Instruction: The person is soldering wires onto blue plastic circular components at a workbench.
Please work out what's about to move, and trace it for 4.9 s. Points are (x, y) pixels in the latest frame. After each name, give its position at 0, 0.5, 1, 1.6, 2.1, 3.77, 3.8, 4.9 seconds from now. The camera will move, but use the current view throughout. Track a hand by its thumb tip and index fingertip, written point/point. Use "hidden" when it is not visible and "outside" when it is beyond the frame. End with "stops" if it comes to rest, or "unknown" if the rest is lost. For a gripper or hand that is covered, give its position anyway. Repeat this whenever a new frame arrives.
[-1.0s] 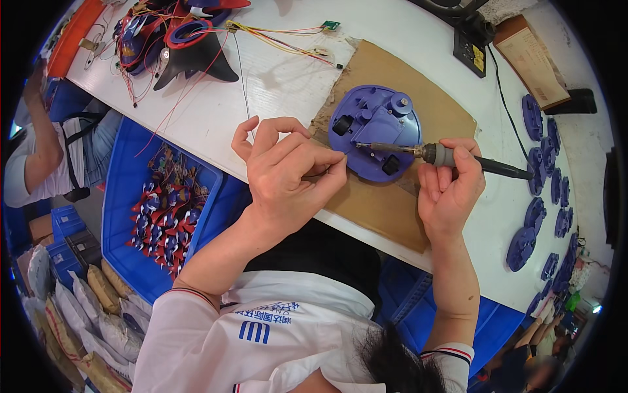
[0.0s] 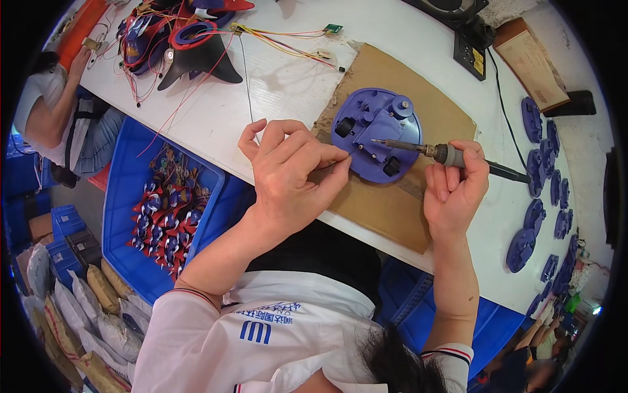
soldering iron: (446, 154) (461, 155) (468, 148) (461, 148) (463, 148) (488, 152) (487, 151) (478, 149)
blue circular plastic base: (377, 135) (377, 135) (377, 135) (377, 135) (377, 135) (352, 79) (339, 77) (326, 95)
red, blue and black toy top with wires: (199, 47) (199, 47) (199, 47) (199, 47) (199, 47) (199, 47) (199, 47) (328, 60)
thin red wire: (177, 106) (177, 106) (247, 102) (379, 125) (379, 132) hidden hidden hidden
thin black wire: (248, 100) (254, 138) (254, 138) (254, 138) (254, 138) (254, 138) (254, 138) hidden
left hand: (337, 158)/(337, 155) (158, 148)/(183, 143) (207, 103)/(217, 83) (368, 126)/(374, 122) (370, 132)/(377, 130) (334, 76)/(324, 44) (321, 67)/(315, 40) (329, 112)/(317, 43)
right hand: (472, 150)/(456, 149) (485, 148)/(467, 146) (488, 143)/(472, 143) (479, 144)/(466, 146) (480, 145)/(467, 144) (500, 146)/(489, 144) (499, 146)/(488, 144) (490, 144)/(479, 143)

